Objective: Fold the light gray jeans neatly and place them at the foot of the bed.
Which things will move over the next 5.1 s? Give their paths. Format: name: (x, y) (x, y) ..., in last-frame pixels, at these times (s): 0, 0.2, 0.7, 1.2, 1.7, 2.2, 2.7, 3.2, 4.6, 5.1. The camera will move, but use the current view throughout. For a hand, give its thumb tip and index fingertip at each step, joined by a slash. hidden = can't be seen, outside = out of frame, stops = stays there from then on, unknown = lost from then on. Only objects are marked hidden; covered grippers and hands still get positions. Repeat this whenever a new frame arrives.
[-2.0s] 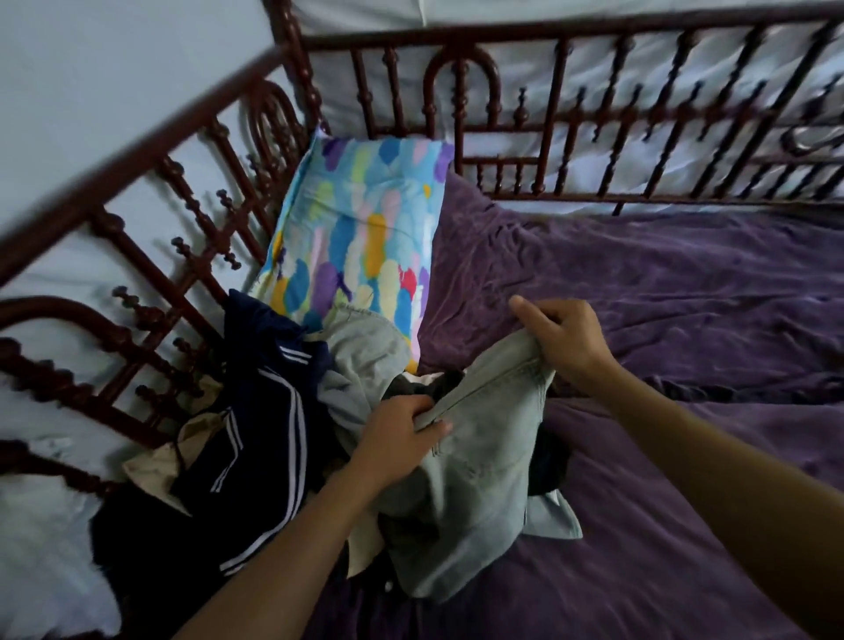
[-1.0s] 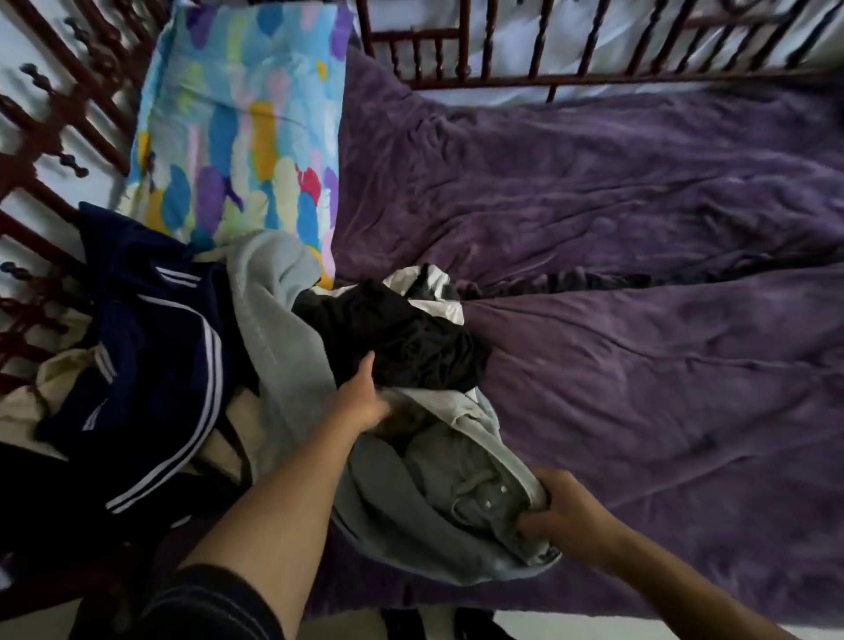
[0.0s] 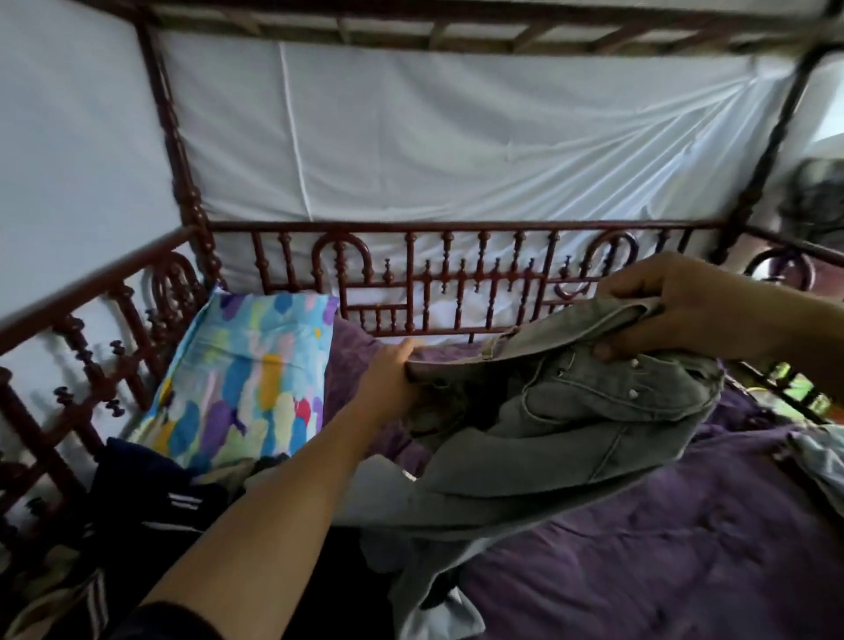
light gray jeans: (527, 442) (557, 426) (487, 347) (448, 462) (469, 444) (638, 479) (792, 505) (797, 564) (610, 529) (658, 542)
left hand: (435, 376)/(425, 361) (434, 304)/(413, 312) (335, 103)/(312, 78) (339, 309)/(363, 289) (357, 210)/(318, 217) (589, 275)/(601, 261) (758, 374)/(767, 373) (764, 459)/(764, 456) (470, 514)/(457, 506) outside
right hand: (598, 358)/(586, 340) (706, 317)/(708, 304) (713, 240)/(683, 244) (710, 378)/(688, 388) (690, 361)/(673, 352) outside outside outside (609, 589)/(603, 558) outside/(628, 633)

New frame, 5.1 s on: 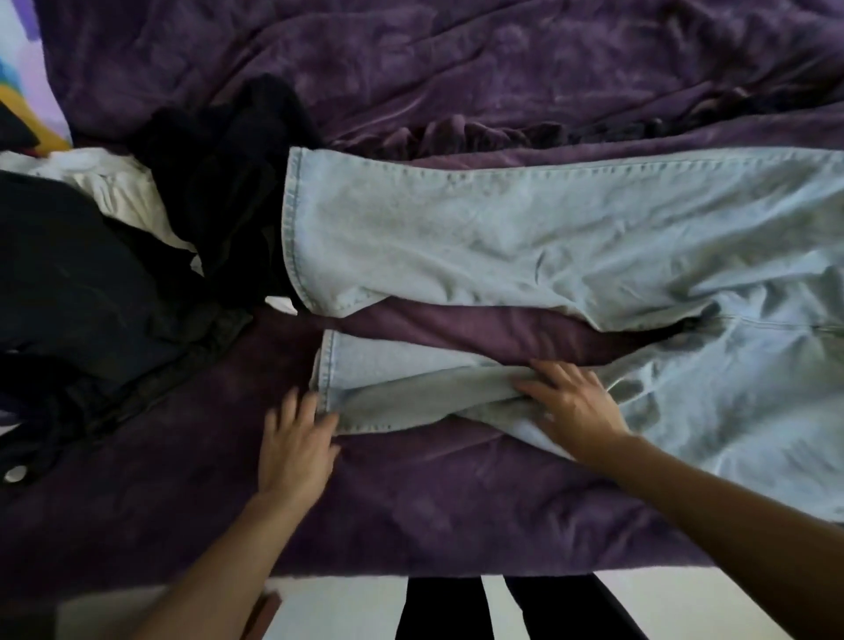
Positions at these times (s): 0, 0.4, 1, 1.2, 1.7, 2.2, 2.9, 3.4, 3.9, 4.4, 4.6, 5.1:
light gray jeans: (646, 290) (670, 326) (624, 398) (577, 384) (640, 373) (645, 342) (737, 338) (700, 245) (662, 251) (606, 260) (570, 267) (540, 261)
left hand: (338, 453)/(331, 423) (362, 470)/(351, 412) (266, 391)/(276, 390) (271, 350)/(272, 359) (400, 409)/(398, 382) (703, 524)/(711, 479) (703, 443)/(706, 444) (666, 148)/(652, 152) (608, 185)/(594, 171) (439, 408)/(414, 375) (430, 432)/(399, 362) (357, 431)/(366, 384)
right hand: (537, 426)/(523, 389) (594, 411)/(577, 398) (580, 375)/(623, 390) (536, 321)/(545, 292) (570, 464)/(569, 425) outside outside outside outside (651, 268)/(635, 245) (588, 239)/(569, 218) (561, 244)/(558, 206)

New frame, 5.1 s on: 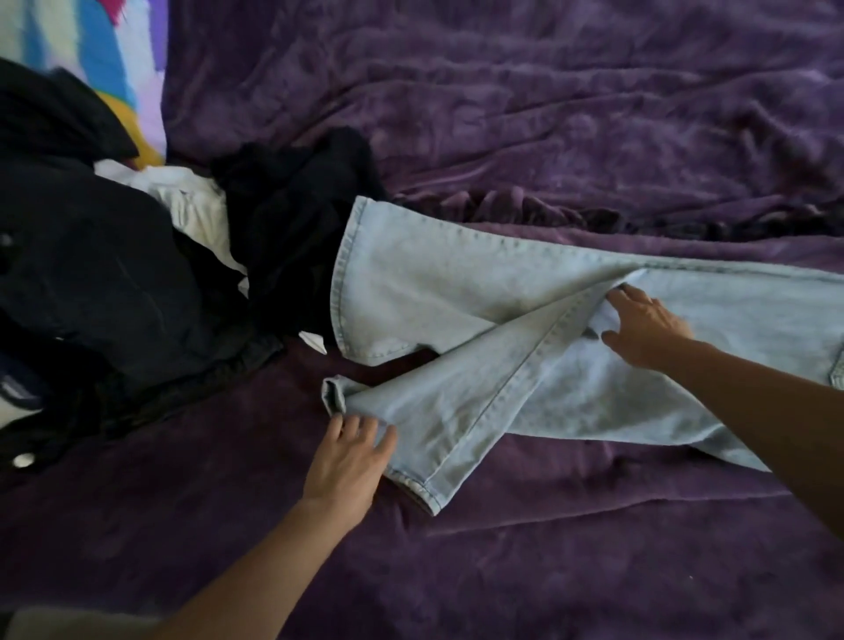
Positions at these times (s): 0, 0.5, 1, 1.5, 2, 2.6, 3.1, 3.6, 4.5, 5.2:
light gray jeans: (580, 350) (563, 315) (554, 324) (691, 323) (779, 372) (766, 373) (731, 359) (695, 362) (600, 336) (567, 342)
left hand: (359, 492)/(378, 441) (284, 243)/(310, 262) (372, 281)/(347, 280) (525, 266)/(515, 243) (672, 447)/(667, 389) (728, 440)/(702, 391) (709, 448)/(699, 425) (722, 426)/(702, 378) (454, 429)/(457, 403) (553, 380)/(529, 327)
right hand: (603, 334)/(605, 294) (583, 310)/(604, 256) (512, 304)/(519, 264) (580, 319)/(590, 292) (799, 457)/(791, 429) outside (815, 351)/(811, 322) outside (517, 348)/(534, 324) (594, 364)/(628, 324)

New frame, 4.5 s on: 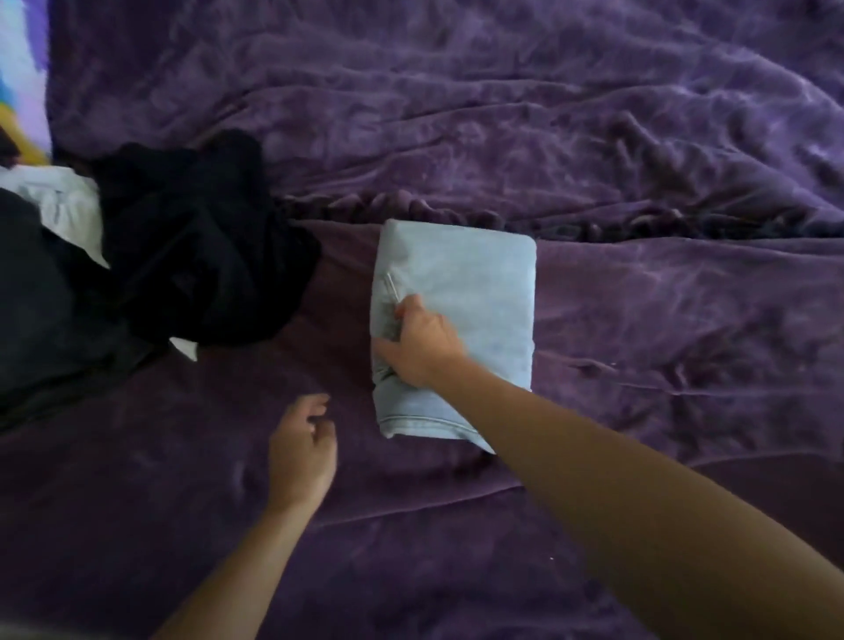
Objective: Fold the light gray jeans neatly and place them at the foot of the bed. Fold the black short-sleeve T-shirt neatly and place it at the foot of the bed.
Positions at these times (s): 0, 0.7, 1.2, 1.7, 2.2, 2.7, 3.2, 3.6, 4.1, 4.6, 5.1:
light gray jeans: (458, 330) (441, 337) (458, 404) outside outside outside outside outside hidden hidden hidden
left hand: (321, 422)/(327, 397) (428, 374)/(409, 323) (432, 366)/(389, 322) outside/(696, 635) outside outside outside outside outside outside outside
right hand: (376, 342)/(400, 318) (461, 357)/(497, 318) (486, 420)/(538, 372) outside outside outside outside outside outside outside (52, 528)/(83, 488)

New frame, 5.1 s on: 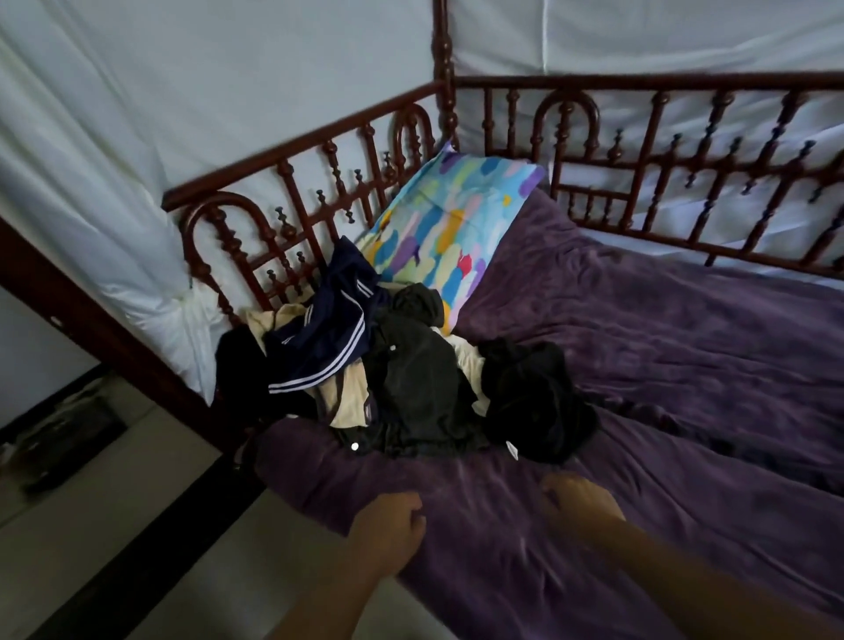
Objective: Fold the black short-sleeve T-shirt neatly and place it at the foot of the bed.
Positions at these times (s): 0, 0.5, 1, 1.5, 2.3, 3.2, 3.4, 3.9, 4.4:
black short-sleeve T-shirt: (534, 400) (534, 400) (514, 379) (506, 375) (395, 262) (339, 231) (338, 228) (457, 242) (428, 254)
left hand: (425, 509)/(422, 503) (429, 410)/(432, 411) (465, 382)/(471, 354) (488, 286)/(499, 294) (318, 130)/(328, 132) (334, 76)/(332, 70) (294, 87)/(291, 71) (380, 234)/(394, 217) (359, 119)/(386, 114)
right hand: (539, 497)/(538, 489) (542, 424)/(564, 422) (548, 379)/(538, 375) (573, 302)/(561, 313) (432, 93)/(421, 117) (340, 181)/(351, 146) (343, 171)/(354, 182) (423, 67)/(412, 84) (550, 101)/(549, 86)

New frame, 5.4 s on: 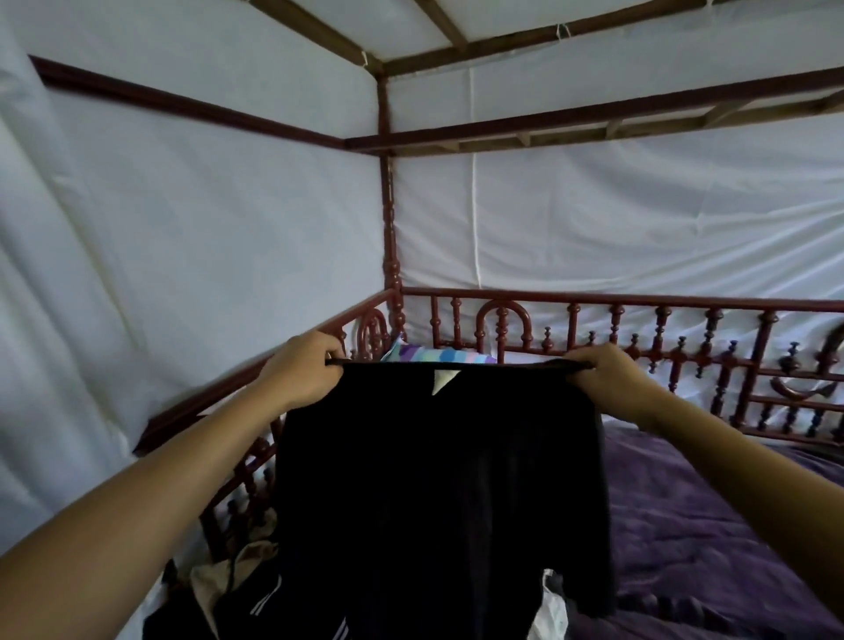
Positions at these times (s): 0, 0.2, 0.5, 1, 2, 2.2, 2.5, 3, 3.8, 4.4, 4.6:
black short-sleeve T-shirt: (442, 495) (459, 486) (484, 488) (621, 622) outside outside outside outside outside outside outside
left hand: (335, 366)/(344, 372) (346, 353)/(363, 352) (389, 403)/(383, 378) (541, 396)/(547, 394) outside outside/(814, 629) outside/(652, 620) (632, 557)/(627, 557) outside outside outside
right hand: (561, 375)/(552, 387) (549, 365)/(557, 377) (633, 394)/(658, 415) outside outside outside outside outside outside outside outside

